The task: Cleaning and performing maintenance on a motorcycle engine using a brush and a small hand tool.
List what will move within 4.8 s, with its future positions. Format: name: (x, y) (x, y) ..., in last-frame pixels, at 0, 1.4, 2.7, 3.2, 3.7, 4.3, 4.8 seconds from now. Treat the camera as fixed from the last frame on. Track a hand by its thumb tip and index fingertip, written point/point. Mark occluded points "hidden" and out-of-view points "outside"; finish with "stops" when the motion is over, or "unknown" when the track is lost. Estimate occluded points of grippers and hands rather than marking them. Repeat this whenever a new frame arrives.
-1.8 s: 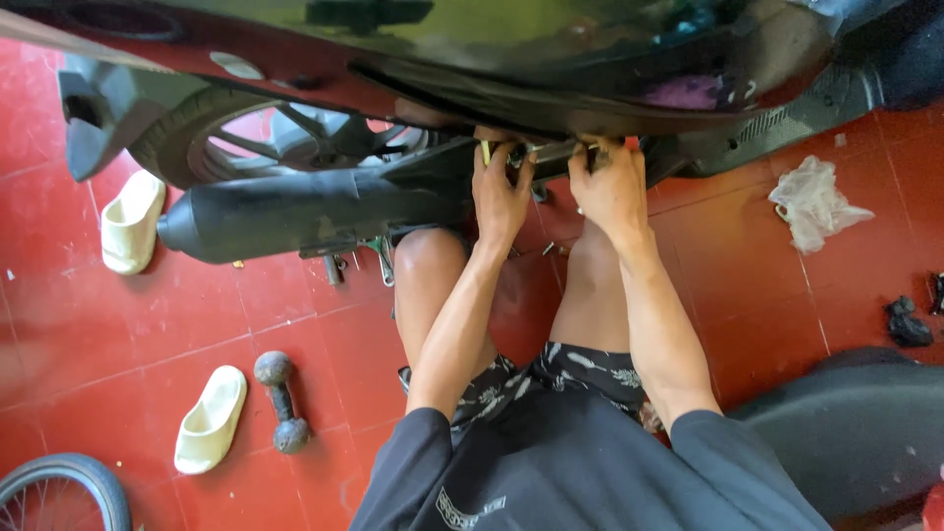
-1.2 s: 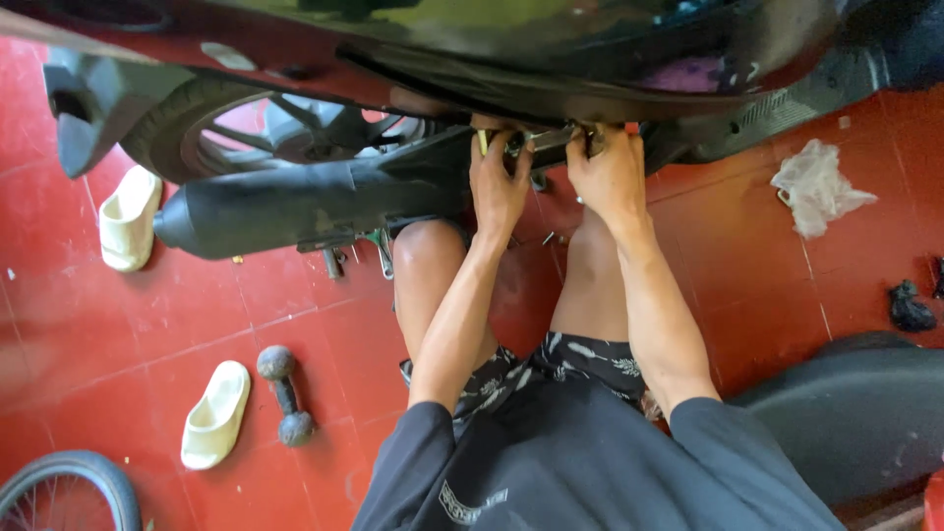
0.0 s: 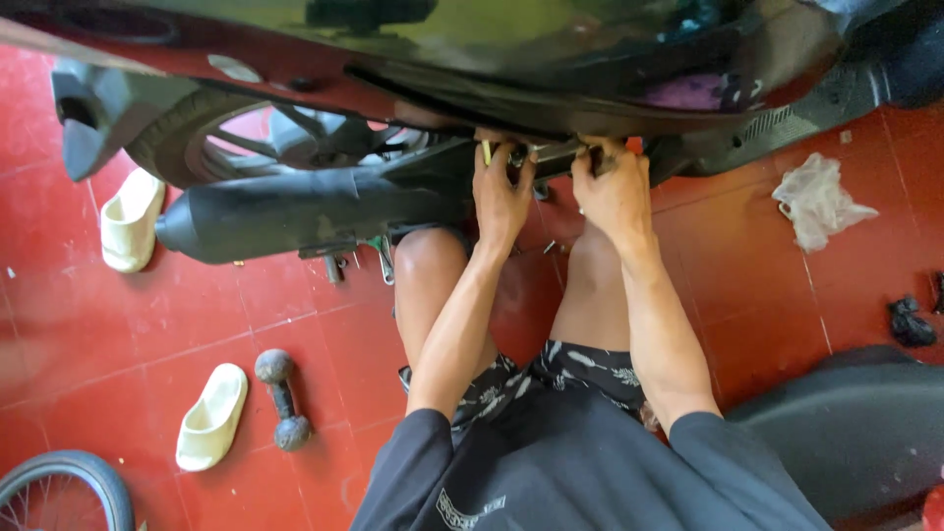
left hand: (532, 153)/(516, 147) (530, 153)/(518, 146) (530, 157)/(519, 145) (533, 156)/(520, 144) (533, 155)/(520, 142) (531, 151)/(520, 142) (553, 157)/(515, 135)
right hand: (582, 157)/(581, 145) (585, 154)/(582, 144) (571, 154)/(570, 144) (574, 160)/(572, 145) (572, 157)/(570, 143) (569, 168)/(564, 161) (578, 161)/(574, 145)

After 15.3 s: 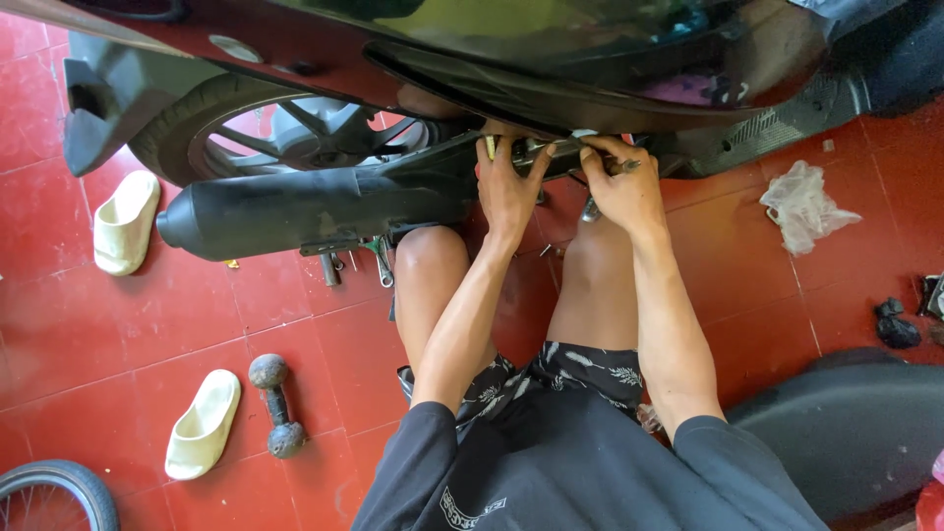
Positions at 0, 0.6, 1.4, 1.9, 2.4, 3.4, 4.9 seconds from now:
yellow-handled brush: (490, 148) (490, 148) (490, 148) (485, 157) (502, 209) (535, 209) (593, 202)
Y-shaped metal socket wrench: (617, 164) (605, 166) (602, 161) (596, 175) (541, 206) (523, 244) (497, 220)
left hand: (553, 147)/(516, 134) (553, 148)/(515, 134) (551, 149)/(514, 137) (538, 151)/(520, 149) (485, 164)/(513, 186) (527, 160)/(537, 213) (476, 159)/(504, 175)
right hand: (585, 155)/(581, 140) (582, 157)/(578, 142) (573, 153)/(571, 141) (582, 170)/(588, 143) (555, 221)/(563, 166) (579, 210)/(574, 193) (595, 217)/(594, 194)

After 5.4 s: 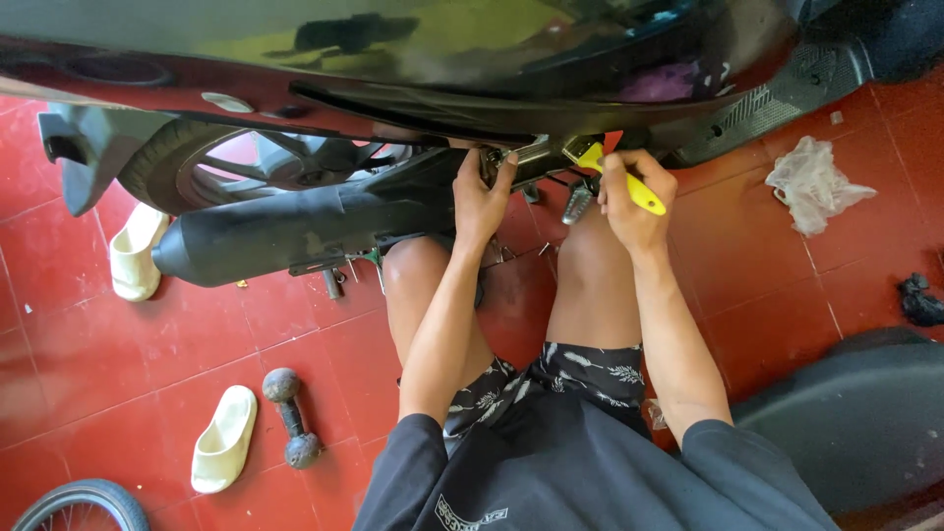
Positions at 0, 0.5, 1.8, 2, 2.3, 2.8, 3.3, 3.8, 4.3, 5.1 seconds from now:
yellow-handled brush: (614, 174) (574, 174) (614, 179) (588, 187) (572, 201) (523, 216) (523, 212) (506, 234) (513, 236) (517, 238)
Y-shaped metal socket wrench: (499, 249) (491, 248) (483, 241) (485, 239) (494, 239) (492, 231) (522, 241) (600, 194) (597, 185) (570, 179)
left hand: (509, 150)/(502, 169) (495, 150)/(490, 146) (479, 174)/(503, 197) (475, 168)/(498, 182) (490, 178)/(507, 197) (453, 164)/(492, 167) (475, 177)/(509, 167) (506, 178)/(505, 170) (533, 170)/(502, 150) (533, 162)/(498, 148)
right hand: (613, 161)/(601, 166) (576, 165)/(561, 161) (616, 162)/(601, 154) (586, 175)/(572, 171) (566, 190)/(558, 195) (533, 241)/(549, 223) (516, 254)/(514, 224) (579, 189)/(585, 169) (588, 194)/(576, 172) (553, 169)/(551, 159)

